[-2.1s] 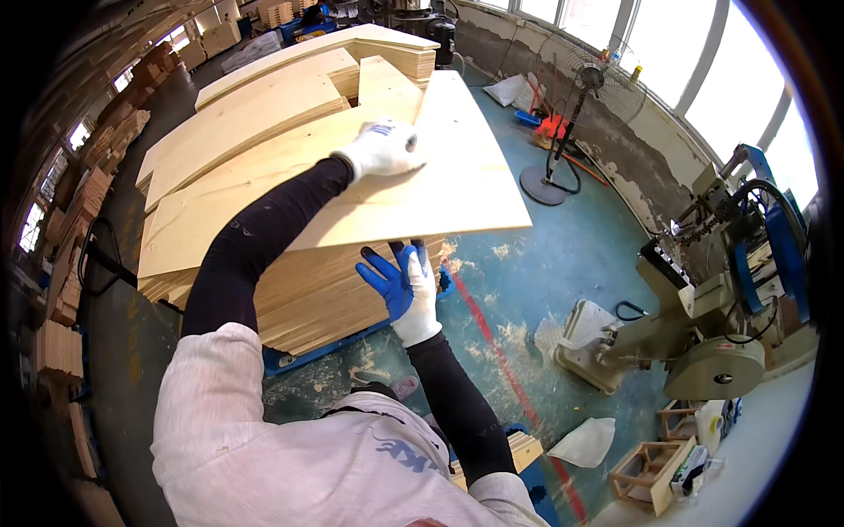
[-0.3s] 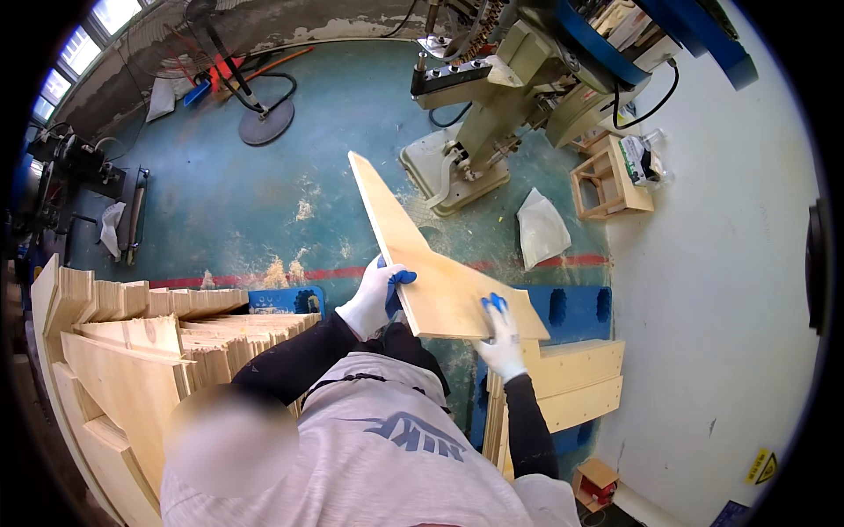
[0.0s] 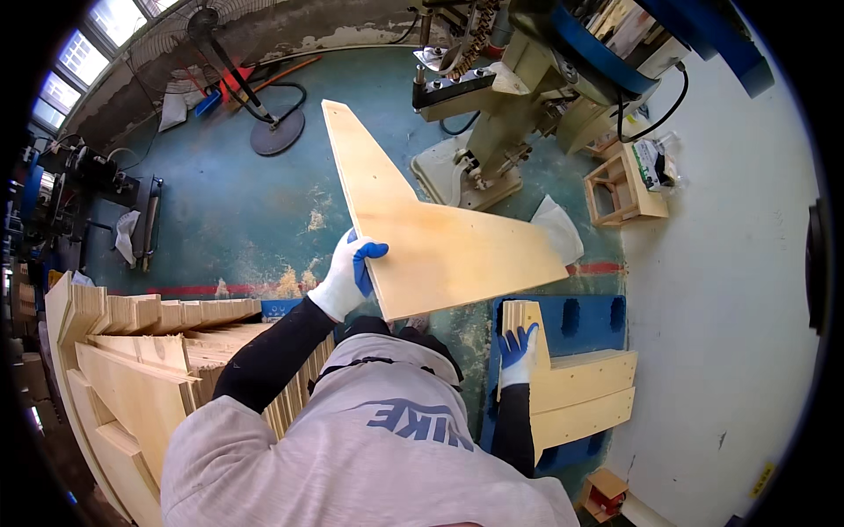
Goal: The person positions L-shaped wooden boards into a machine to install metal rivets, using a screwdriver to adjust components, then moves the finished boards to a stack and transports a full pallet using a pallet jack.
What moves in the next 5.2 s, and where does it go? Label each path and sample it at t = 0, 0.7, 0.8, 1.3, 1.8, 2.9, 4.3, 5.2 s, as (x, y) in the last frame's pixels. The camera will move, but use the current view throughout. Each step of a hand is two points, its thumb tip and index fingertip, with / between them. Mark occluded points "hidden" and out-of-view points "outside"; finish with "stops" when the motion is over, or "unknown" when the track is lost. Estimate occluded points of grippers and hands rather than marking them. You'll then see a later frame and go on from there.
L-shaped wooden board: (435, 250) (431, 238) (422, 244) (397, 250) (412, 245) (409, 216) (408, 155) (389, 81)
left hand: (381, 247)/(389, 223) (355, 189)/(362, 195) (335, 197)/(342, 198) (298, 194)/(309, 180) (329, 183)/(335, 161) (330, 153)/(339, 130) (365, 98)/(383, 79) (352, 35)/(366, 26)
right hand: (535, 328)/(526, 324) (530, 309)/(522, 295) (516, 315)/(512, 300) (495, 341)/(490, 320) (511, 350)/(505, 328) (513, 326)/(511, 305) (461, 290)/(471, 278) (431, 170)/(442, 166)

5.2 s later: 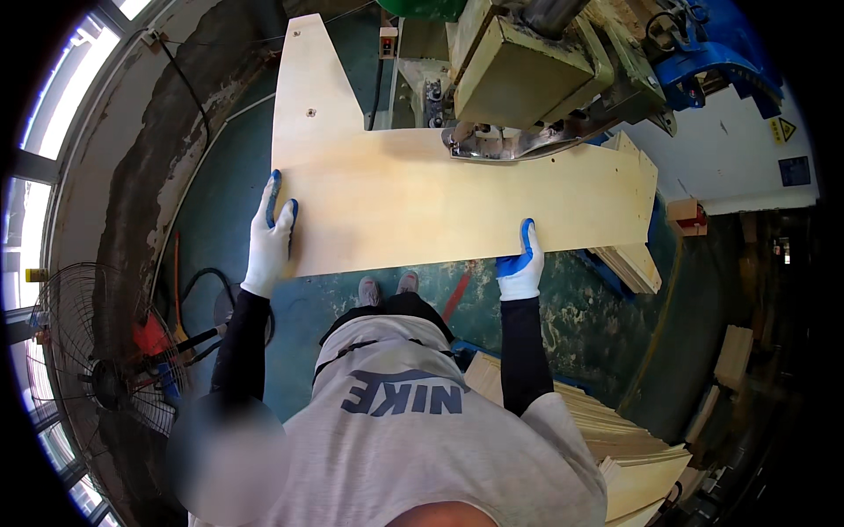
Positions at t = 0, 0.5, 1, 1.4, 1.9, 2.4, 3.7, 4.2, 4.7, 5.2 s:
L-shaped wooden board: (409, 200) (410, 191) (409, 197) (410, 192) (347, 226) (330, 199) (327, 192) (261, 221) (266, 216) (262, 210)
left hand: (291, 204)/(276, 176) (288, 183)/(277, 156) (291, 190)/(278, 159) (290, 184)/(278, 156) (213, 234)/(204, 207) (201, 204)/(194, 180) (200, 196)/(191, 175) (138, 245)/(127, 229) (142, 234)/(134, 219) (134, 224)/(127, 216)
right hand: (533, 225)/(522, 210) (527, 221)/(517, 207) (520, 227)/(510, 214) (539, 232)/(530, 217) (545, 256)/(532, 238) (523, 224)/(515, 209) (571, 235)/(560, 216) (491, 227)/(487, 212) stops

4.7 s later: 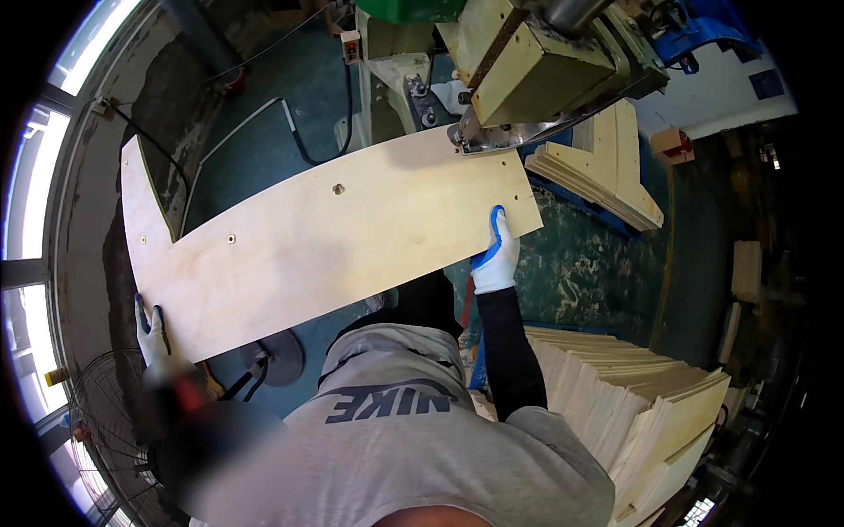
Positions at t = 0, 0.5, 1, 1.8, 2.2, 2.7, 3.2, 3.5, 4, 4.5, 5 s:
L-shaped wooden board: (283, 257) (278, 255) (287, 265) (250, 271) (246, 259) (237, 260) (235, 240) (228, 243) (225, 226) (219, 225) (249, 284)
left hand: (155, 308)/(141, 295) (143, 301)/(133, 294) (140, 319)/(131, 311) (130, 339)/(132, 336) (137, 331)/(137, 327) (136, 316)/(136, 312) (124, 296)/(122, 293) (125, 302)/(124, 298) (130, 296)/(133, 292) (120, 288)/(121, 284) (105, 314)/(109, 309)
right hand: (502, 213)/(501, 202) (502, 212)/(496, 198) (499, 209)/(486, 195) (466, 225)/(456, 210) (452, 202)/(450, 191) (452, 205)/(448, 196) (439, 222)/(433, 219) (438, 224)/(434, 221) (427, 185)/(424, 186) (427, 184)/(422, 189) (441, 251)/(436, 232)

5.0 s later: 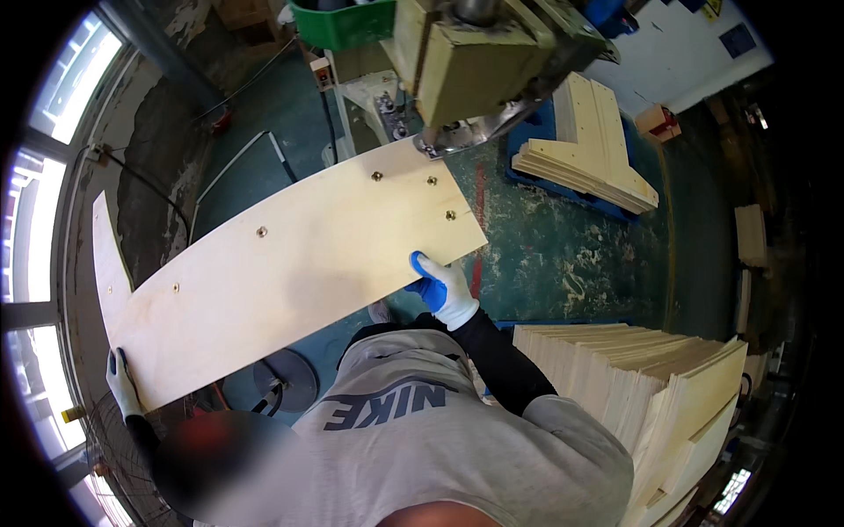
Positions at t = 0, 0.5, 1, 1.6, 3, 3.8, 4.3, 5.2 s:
L-shaped wooden board: (231, 296) (503, 283) (619, 223) (640, 146) (606, 108) (610, 112) hidden hidden
left hand: (120, 348)/(125, 345) (308, 321)/(310, 331) (489, 235)/(483, 234) (597, 117)/(594, 123) (576, 137)/(560, 122) (616, 176)/(611, 172) (679, 206)/(677, 205) (749, 394)/(749, 402)
right hand: (422, 255)/(416, 238) (478, 266)/(496, 248) (580, 222)/(586, 209) (660, 172)/(658, 168) (615, 162)/(624, 162) (684, 254)/(681, 262) (754, 333)/(756, 342) (753, 383)/(746, 391)

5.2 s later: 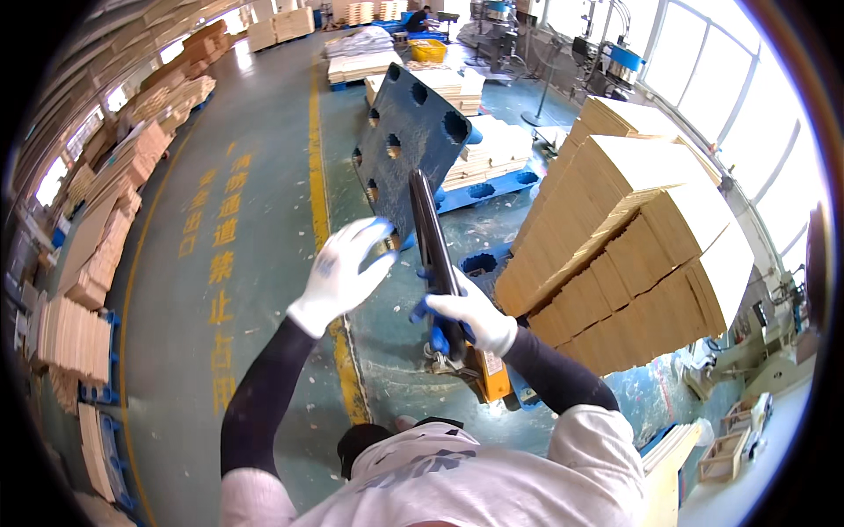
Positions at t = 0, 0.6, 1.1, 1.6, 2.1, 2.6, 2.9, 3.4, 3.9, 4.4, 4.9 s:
yellow pallet jack with black handle: (458, 349) (446, 336) (431, 358) (438, 359) (436, 355) (444, 355) (444, 353) (441, 356) (442, 349) (444, 355) (444, 357)
left hand: (390, 259)/(385, 228) (402, 220)/(404, 217) (228, 338)/(237, 329) (235, 349)/(242, 341) (246, 344)/(253, 336) (247, 345)/(253, 338) (246, 346)/(255, 338) (248, 345)/(256, 338) (264, 336)/(270, 330) (271, 336)/(279, 331) (258, 348)/(264, 345)
right hand: (432, 300)/(423, 274) (439, 281)/(401, 287) (229, 381)/(244, 377) (239, 384)/(252, 392) unknown

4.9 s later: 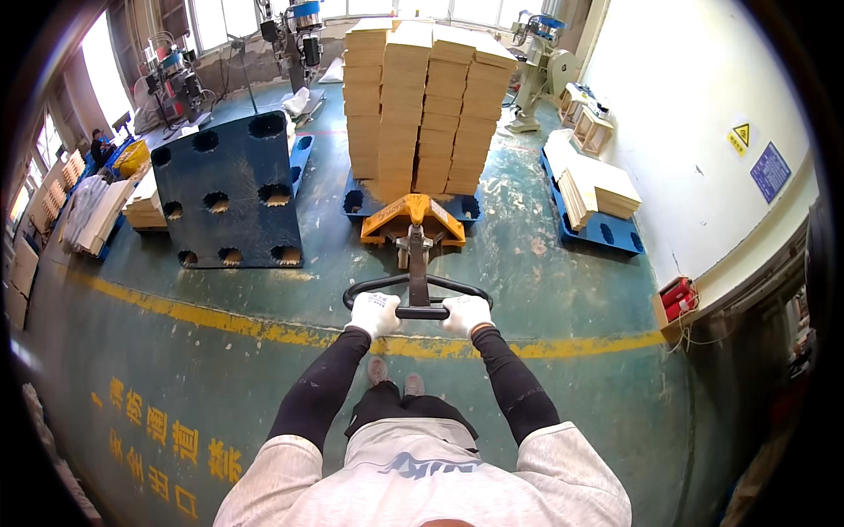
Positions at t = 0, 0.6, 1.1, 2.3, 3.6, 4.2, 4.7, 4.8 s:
yellow pallet jack with black handle: (417, 248) (418, 257) (420, 264) (474, 171) (471, 183) (467, 169) stops
left hand: (393, 316)/(391, 312) (391, 326)/(386, 318) (391, 347)/(384, 339) (421, 125)/(429, 131) (428, 114)/(418, 121) (423, 112)/(424, 122) stops
right hand: (442, 322)/(450, 314) (447, 327)/(448, 318) (444, 349)/(448, 343) (526, 213)/(523, 211) (535, 141)/(530, 143) (539, 152)/(536, 154) (546, 169)/(545, 171) (538, 162)/(537, 164)

